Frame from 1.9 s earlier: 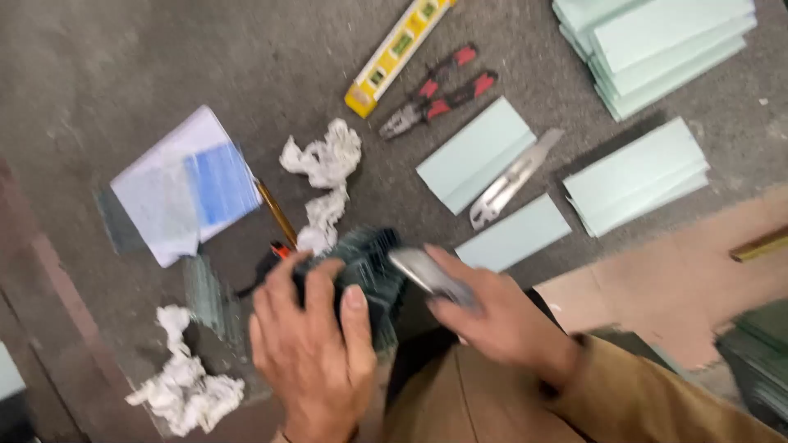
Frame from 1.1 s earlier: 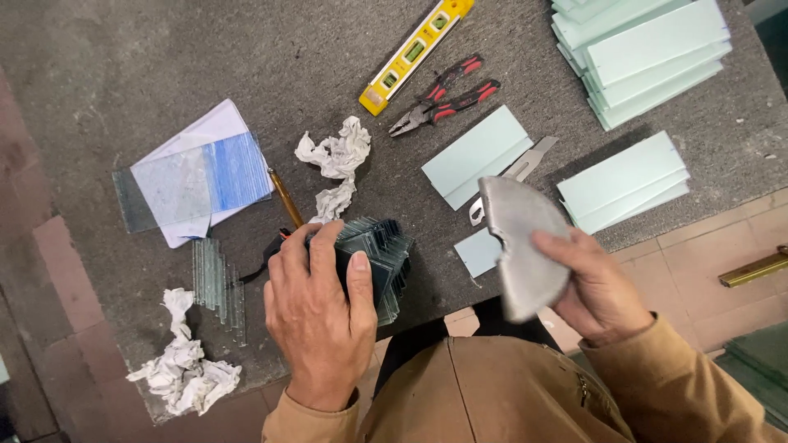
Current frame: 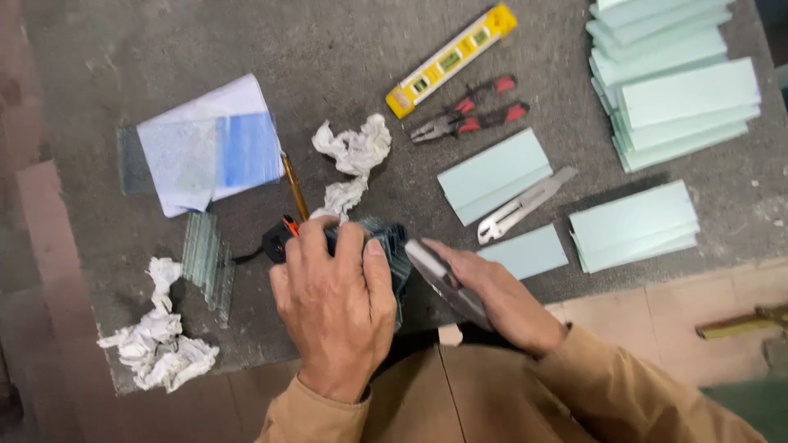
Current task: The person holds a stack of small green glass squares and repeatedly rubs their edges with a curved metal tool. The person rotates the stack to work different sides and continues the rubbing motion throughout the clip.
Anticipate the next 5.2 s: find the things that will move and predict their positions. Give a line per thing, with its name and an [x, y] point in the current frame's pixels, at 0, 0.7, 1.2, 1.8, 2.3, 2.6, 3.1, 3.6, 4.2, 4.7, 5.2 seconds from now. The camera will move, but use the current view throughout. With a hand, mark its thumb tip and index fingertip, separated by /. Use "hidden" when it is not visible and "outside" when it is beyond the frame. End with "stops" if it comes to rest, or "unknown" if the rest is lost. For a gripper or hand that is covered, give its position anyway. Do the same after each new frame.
curved half-round gray metal tool: [443, 282] [459, 287] [448, 280] [466, 283] [466, 285] [465, 281] [467, 283] [468, 285] [471, 282] [466, 282] [464, 277]
right hand: [456, 258]/[420, 240] [458, 271]/[423, 242] [451, 266]/[421, 239] [471, 252]/[450, 279] [458, 272]/[474, 293] [458, 242]/[442, 275] [457, 248]/[465, 277] [467, 253]/[450, 268] [458, 241]/[443, 270] [455, 246]/[452, 270] [464, 242]/[449, 276]

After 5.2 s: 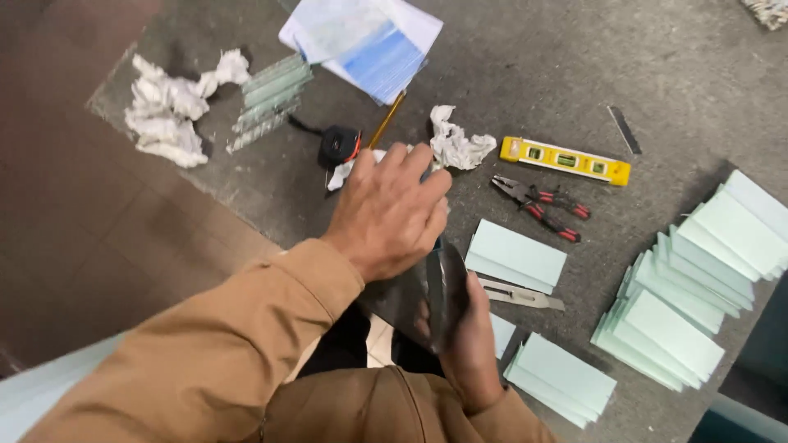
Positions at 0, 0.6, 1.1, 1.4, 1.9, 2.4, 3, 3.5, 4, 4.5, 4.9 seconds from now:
curved half-round gray metal tool: [445, 293] [457, 331] [418, 302] [416, 291] [427, 270] [405, 279] [421, 275] [411, 272] [420, 287] [427, 292] [425, 290]
left hand: [442, 199]/[428, 199] [456, 181]/[460, 128] [435, 195]/[460, 137] [457, 210]/[457, 199] [449, 207]/[437, 211] [459, 199]/[444, 207] [455, 211]/[445, 214] [460, 202]/[453, 205] [458, 198]/[453, 201] [464, 202]/[452, 208] [463, 201]/[450, 211]
right hand: [469, 272]/[436, 283] [499, 304]/[456, 294] [466, 299]/[420, 273] [468, 286]/[432, 272] [489, 261]/[455, 226] [452, 282]/[406, 257] [462, 280]/[443, 243] [460, 265]/[435, 246] [470, 266]/[452, 249] [469, 272]/[454, 257] [469, 281]/[453, 265]

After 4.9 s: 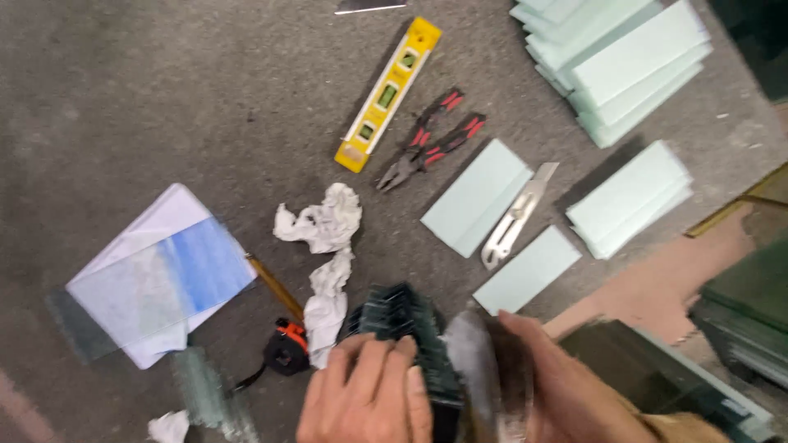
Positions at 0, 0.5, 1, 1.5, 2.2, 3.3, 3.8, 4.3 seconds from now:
curved half-round gray metal tool: [490, 373] [483, 364] [457, 355] [467, 370] [480, 380] [477, 377] [557, 346] [547, 332]
left hand: [412, 353]/[414, 341] [413, 354]/[413, 346] [410, 355]/[406, 336] [410, 355]/[407, 341] [415, 356]/[414, 345] [419, 369]/[422, 354] [414, 358]/[409, 337] [268, 434]/[227, 377]
right hand: [496, 306]/[471, 317] [470, 305]/[445, 324] [428, 341]/[422, 344] [475, 312]/[457, 324] [498, 323]/[493, 330] [468, 303]/[435, 312] [537, 290]/[488, 292] [567, 301]/[526, 337]

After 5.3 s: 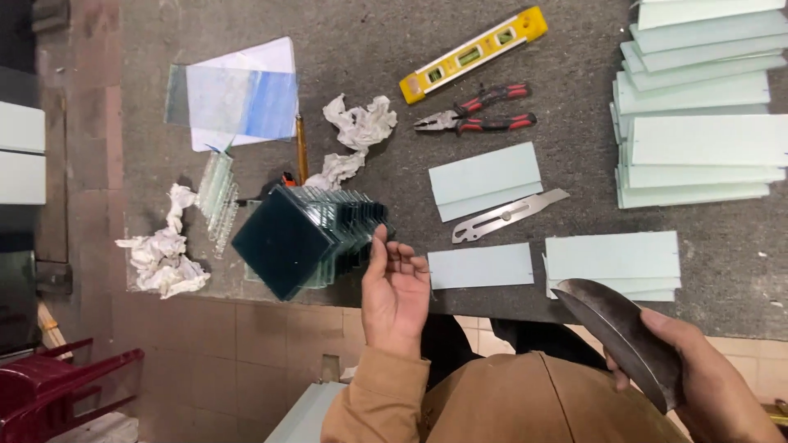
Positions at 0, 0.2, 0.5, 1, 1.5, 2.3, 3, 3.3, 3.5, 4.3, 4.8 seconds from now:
curved half-round gray metal tool: [619, 340] [618, 341] [617, 340] [605, 343] [595, 344] [556, 320] [397, 258] [398, 274] [395, 269] [388, 256] [387, 268]
left hand: [377, 241]/[381, 230] [375, 242]/[378, 231] [374, 241]/[377, 234] [379, 246]/[383, 245] [376, 240]/[380, 235] [387, 272]/[404, 287] [303, 201]/[270, 180] stops
right hand: [645, 310]/[609, 357] [642, 310]/[611, 359] [640, 309]/[611, 358] [624, 311]/[596, 354] [610, 314]/[584, 349] [568, 302]/[535, 274] [410, 254]/[392, 223] [412, 265]/[395, 232] [415, 265]/[396, 228] [404, 260]/[391, 229] [403, 260]/[389, 227]

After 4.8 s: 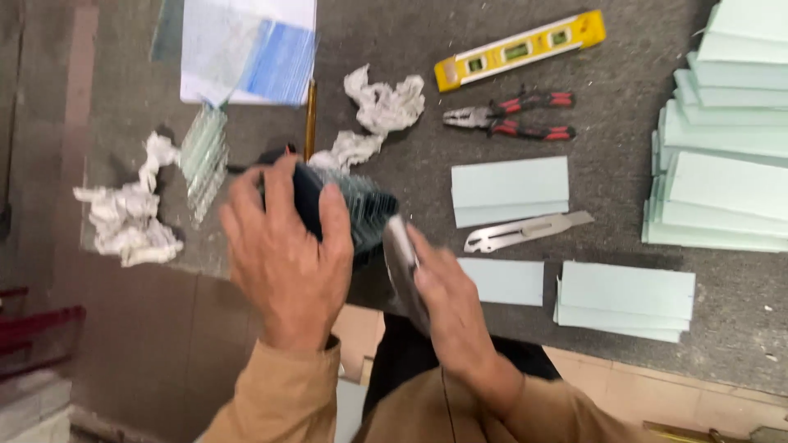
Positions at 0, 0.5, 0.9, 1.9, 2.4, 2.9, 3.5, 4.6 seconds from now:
curved half-round gray metal tool: [405, 273] [412, 276] [415, 270] [408, 241] [451, 273] [416, 256] [418, 272] [569, 345]
left hand: [328, 188]/[295, 159] [334, 191]/[303, 163] [331, 190]/[301, 161] [331, 185]/[297, 160] [327, 189]/[297, 165] [332, 191]/[301, 163] [335, 186]/[300, 166] [416, 283]/[416, 262]
right hand: [427, 268]/[410, 226] [430, 272]/[415, 227] [431, 272]/[412, 228] [422, 256]/[408, 219] [473, 276]/[450, 235] [438, 262]/[417, 221] [435, 267]/[413, 222] [597, 341]/[565, 292]

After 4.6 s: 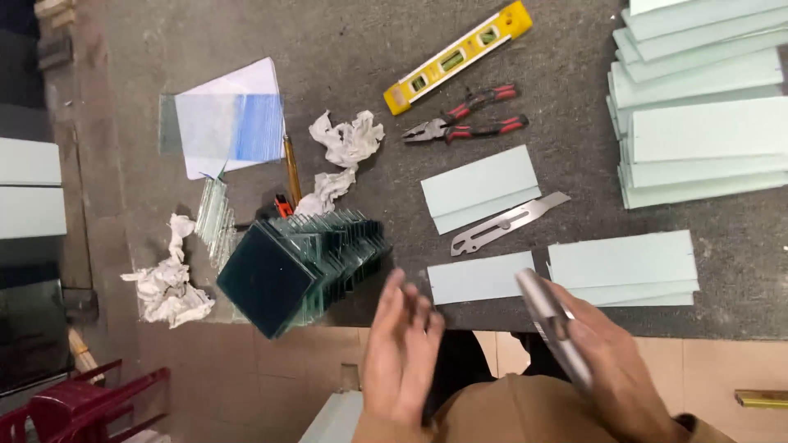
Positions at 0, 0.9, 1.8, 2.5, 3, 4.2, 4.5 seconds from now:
curved half-round gray metal tool: [553, 330] [638, 332] [627, 328] [617, 331] [607, 327] [384, 283] [403, 290]
left hand: [398, 294]/[399, 274] [374, 256]/[372, 254] [375, 256]/[370, 246] [374, 257]/[374, 249] [378, 256]/[377, 250] [298, 224]/[271, 226] [299, 224]/[267, 226]
right hand: [572, 322]/[546, 278] [656, 321]/[629, 288] [642, 319]/[621, 293] [633, 330]/[609, 294] [621, 325]/[601, 291] [390, 277]/[381, 241] [404, 283]/[400, 246]

